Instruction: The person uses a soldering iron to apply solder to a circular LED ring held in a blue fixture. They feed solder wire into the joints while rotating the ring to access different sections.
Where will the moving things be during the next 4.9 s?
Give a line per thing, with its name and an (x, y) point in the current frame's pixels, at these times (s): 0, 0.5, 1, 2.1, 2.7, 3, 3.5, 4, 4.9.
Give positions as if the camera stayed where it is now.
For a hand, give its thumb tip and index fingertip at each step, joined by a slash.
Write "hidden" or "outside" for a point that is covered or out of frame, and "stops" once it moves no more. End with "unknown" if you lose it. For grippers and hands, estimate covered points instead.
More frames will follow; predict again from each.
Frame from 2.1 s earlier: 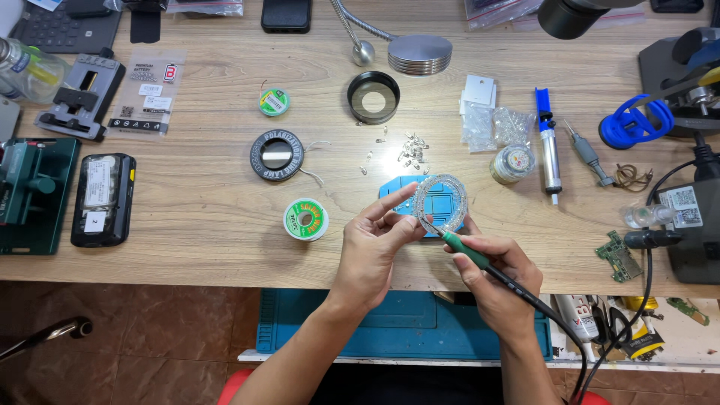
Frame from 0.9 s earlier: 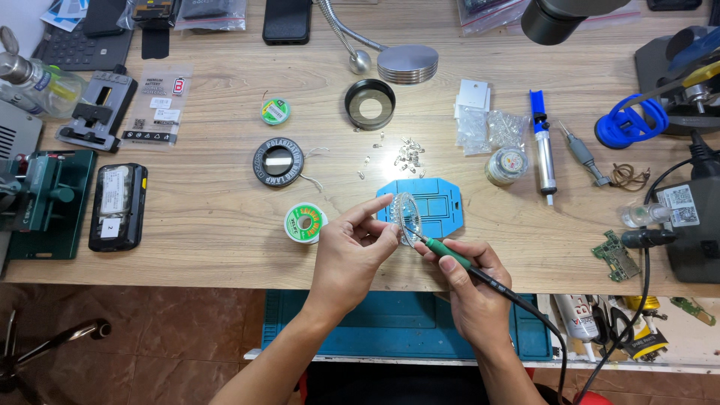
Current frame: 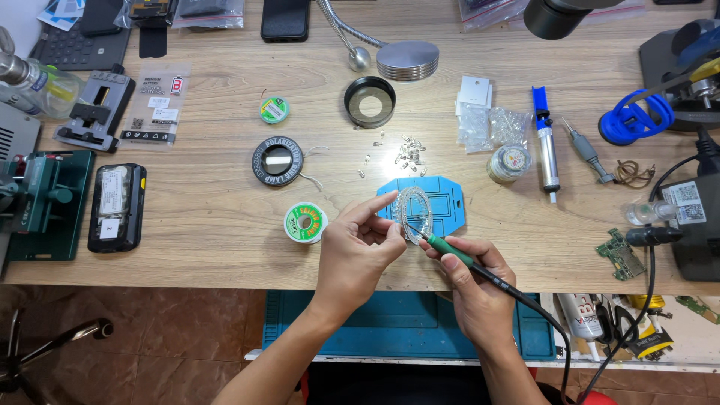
circular LED ring board: (414, 216) (423, 211) (419, 211) (437, 211) (432, 211) (433, 210) (438, 206) (431, 201) (429, 198)
green and black soldering iron: (461, 259) (465, 260) (481, 260) (492, 261) (488, 251) (492, 247) (497, 248) (488, 248) (484, 248)
left hand: (399, 228)/(396, 192) (400, 225)/(408, 189) (399, 223)/(400, 186) (433, 212)/(431, 213) (427, 214)/(425, 210) (429, 212)/(431, 200) (438, 222)/(435, 204) (432, 224)/(424, 203) (430, 221)/(420, 207)
right hand: (447, 258)/(448, 244) (447, 256)/(450, 245) (462, 255)/(468, 232) (482, 256)/(484, 250) (480, 249)/(478, 241) (486, 243)/(481, 235) (492, 245)/(487, 236) (481, 246)/(474, 236) (477, 246)/(472, 234)

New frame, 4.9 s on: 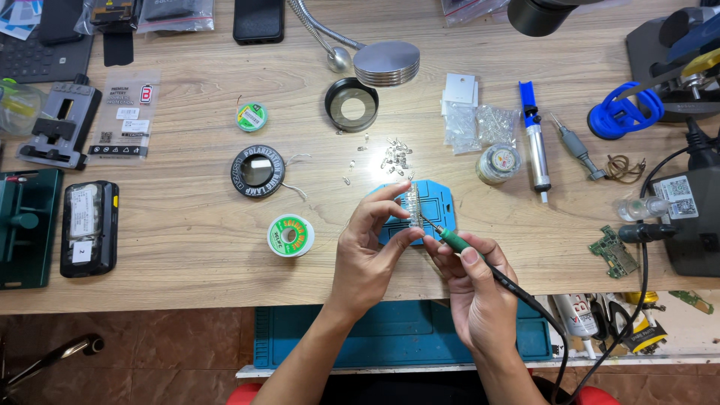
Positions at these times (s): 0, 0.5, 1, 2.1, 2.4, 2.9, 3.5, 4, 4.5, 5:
circular LED ring board: (414, 208) (414, 210) (416, 215) (415, 224) (415, 225) (416, 226) (416, 229) (412, 211) (418, 212) (415, 199)
green and black soldering iron: (474, 255) (474, 256) (472, 253) (471, 264) (470, 260) (472, 257) (473, 257) (462, 238) (468, 238) (454, 231)
left hand: (416, 232)/(405, 218) (420, 229)/(412, 229) (413, 232)/(409, 224) (405, 243)/(403, 234) (404, 245)/(402, 238) (403, 246)/(402, 241) (400, 247)/(398, 245) (396, 221)/(394, 203) (381, 280)/(382, 268) (397, 207)/(393, 187)
right hand: (467, 253)/(461, 240) (467, 254)/(463, 241) (479, 264)/(466, 224) (468, 258)/(459, 251) (469, 256)/(457, 250) (471, 251)/(457, 249) (472, 251)/(459, 248) (423, 235)/(440, 211) (430, 233)/(448, 217) (420, 226)/(429, 216)

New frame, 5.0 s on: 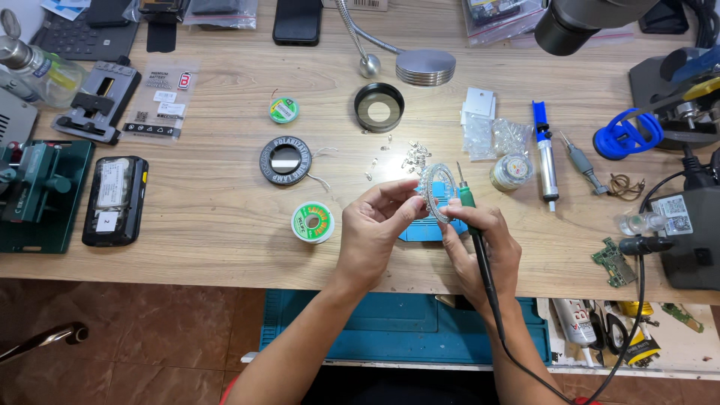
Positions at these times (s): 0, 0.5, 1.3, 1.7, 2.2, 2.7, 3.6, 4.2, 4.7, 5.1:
circular LED ring board: (439, 194) (436, 191) (429, 198) stops
green and black soldering iron: (474, 225) (480, 236) (464, 240) (463, 240) (461, 238) (457, 235) (452, 240) (448, 245) (455, 243) (464, 243)
left hand: (422, 199)/(418, 182) (407, 200)/(415, 191) (407, 211)/(403, 186) (409, 212)/(403, 185) (406, 213)/(403, 182) (404, 210)/(404, 183) (404, 210)/(405, 183) (403, 212)/(404, 184) (401, 208)/(405, 191) (400, 210)/(405, 192)
right hand: (441, 220)/(451, 209) (475, 246)/(482, 206) (450, 235)/(456, 232) (451, 234)/(458, 233) (442, 232)/(448, 228) (444, 231)/(448, 230) (438, 238)/(446, 236) (431, 241)/(440, 238) (444, 242)/(451, 237) (453, 245)/(456, 229)

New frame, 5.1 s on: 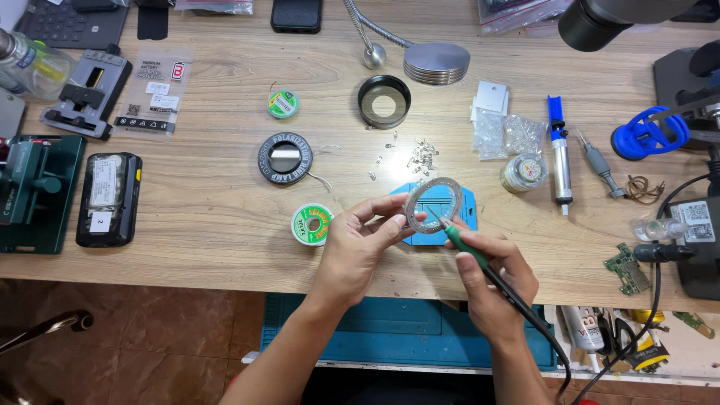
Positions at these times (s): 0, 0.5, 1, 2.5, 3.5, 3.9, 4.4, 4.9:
circular LED ring board: (434, 206) (426, 209) (425, 208) (432, 208) (433, 206) (439, 208) (459, 209) (459, 205)
green and black soldering iron: (472, 254) (470, 257) (468, 259) (466, 260) (454, 267) (483, 232) (496, 207) (498, 207)
left hand: (405, 218)/(411, 198) (408, 223)/(409, 203) (410, 221)/(406, 204) (411, 225)/(411, 202) (406, 214)/(410, 199) (415, 218)/(416, 190) (429, 213)/(420, 186) (437, 207)/(441, 198)
right hand: (461, 256)/(465, 239) (460, 256)/(456, 242) (458, 256)/(455, 247) (453, 254)/(452, 248) (434, 259)/(435, 248) (426, 246)/(456, 209) (436, 230)/(480, 180) (443, 228)/(477, 190)

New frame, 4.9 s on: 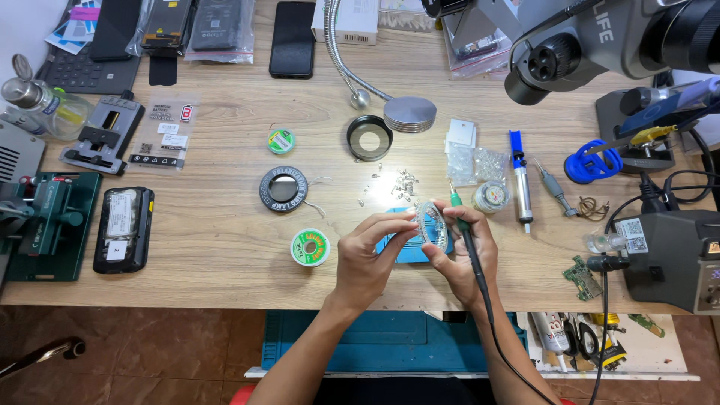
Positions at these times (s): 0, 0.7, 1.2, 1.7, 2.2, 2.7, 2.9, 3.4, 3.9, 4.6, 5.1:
circular LED ring board: (432, 228) (406, 222) (415, 230) stops
green and black soldering iron: (465, 228) (468, 236) (457, 264) (455, 267) (451, 273) (453, 275) (456, 250) (447, 232) stops
left hand: (413, 231)/(416, 224) (398, 233)/(395, 227) (405, 249)/(405, 240) (403, 249)/(403, 242) (402, 248)/(402, 239) (405, 248)/(403, 241) (403, 247)/(404, 238) (407, 241)/(413, 235) (408, 244)/(407, 238) (405, 237)/(409, 232) (403, 229)/(407, 227)
right hand: (421, 248)/(448, 214) (446, 235)/(459, 200) (453, 259)/(455, 255) (447, 262)/(450, 257) (438, 269)/(445, 267) (439, 271)/(443, 264) (419, 260)/(435, 232) (406, 259)/(426, 224) stops

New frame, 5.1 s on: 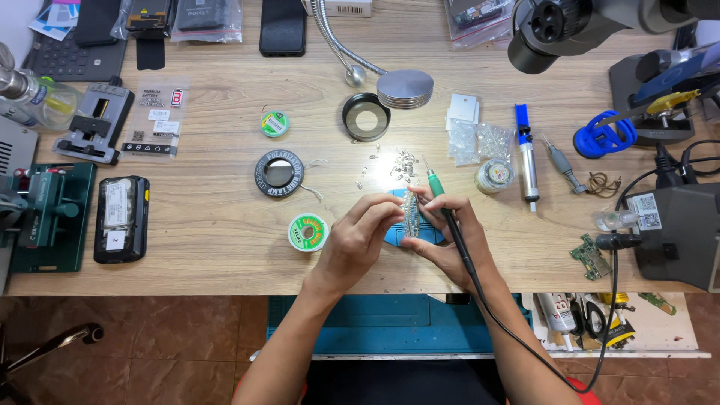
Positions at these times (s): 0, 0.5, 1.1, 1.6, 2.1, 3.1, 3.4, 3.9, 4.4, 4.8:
circular LED ring board: (411, 215) (402, 216) (405, 209) (403, 209) (402, 209) (421, 200) (415, 208) (411, 218) stops
green and black soldering iron: (447, 214) (455, 228) (433, 255) (430, 255) (428, 257) (468, 219) (459, 225) (450, 234) (459, 247) (444, 256)
left hand: (399, 213)/(402, 210) (385, 217)/(384, 213) (382, 217)/(381, 213) (380, 216)/(380, 213) (381, 218)/(378, 216) (386, 189)/(379, 196) (396, 210)/(403, 193) (395, 220)/(398, 214) (390, 225)/(386, 214) (391, 227)/(387, 212)
right hand: (401, 241)/(430, 207) (444, 236)/(450, 190) (419, 252)/(425, 243) (414, 253)/(420, 245) (412, 254)/(418, 246) (430, 215)/(444, 209) (422, 220)/(436, 214) (417, 236)/(425, 233) (453, 249)/(450, 216) (426, 251)/(432, 243)

